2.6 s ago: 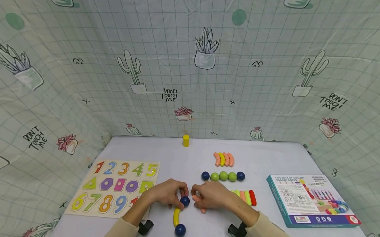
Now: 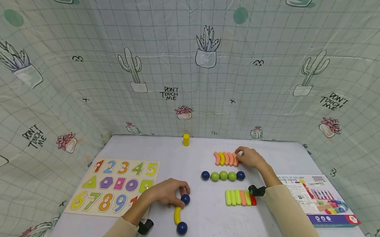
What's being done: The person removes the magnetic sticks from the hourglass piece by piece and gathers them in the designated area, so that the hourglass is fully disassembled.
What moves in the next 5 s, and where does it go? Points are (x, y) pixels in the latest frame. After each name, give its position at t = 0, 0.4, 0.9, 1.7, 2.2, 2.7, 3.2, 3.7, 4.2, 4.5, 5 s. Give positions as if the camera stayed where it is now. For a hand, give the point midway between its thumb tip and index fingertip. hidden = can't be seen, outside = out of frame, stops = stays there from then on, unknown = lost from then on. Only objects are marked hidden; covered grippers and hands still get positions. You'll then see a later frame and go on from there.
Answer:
dark blue magnetic ball: (185, 199) (185, 197) (186, 194) (189, 195) (190, 195) (193, 193) (193, 189) (195, 174) stops
yellow curved magnetic stick: (177, 213) (178, 211) (177, 208) (177, 206) stops
dark blue magnetic ball: (182, 228) (184, 226) (180, 221) stops
right hand: (237, 155) (237, 152) (227, 151) (198, 181) (192, 194) (193, 193) (194, 188) (196, 174) stops

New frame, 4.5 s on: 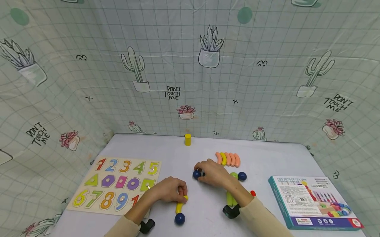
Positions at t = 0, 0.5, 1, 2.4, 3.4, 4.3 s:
yellow curved magnetic stick: (179, 205) (180, 205) (181, 204) (199, 198) (203, 198) (203, 198)
dark blue magnetic ball: (180, 219) (180, 218) (179, 216) (189, 205) (191, 202) (192, 202)
left hand: (187, 197) (188, 197) (190, 197) (196, 196) (194, 201) (195, 201)
right hand: (198, 174) (198, 173) (197, 175) (200, 198) stops

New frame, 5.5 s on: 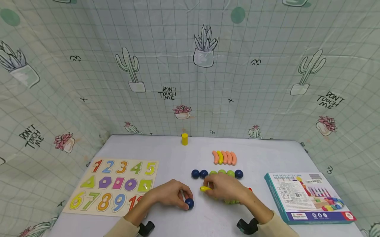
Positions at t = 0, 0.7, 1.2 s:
yellow curved magnetic stick: (207, 189) (230, 157) (241, 159)
dark blue magnetic ball: (189, 203) (185, 185) (183, 174)
left hand: (192, 203) (188, 184) (186, 173)
right hand: (206, 188) (229, 153) (241, 156)

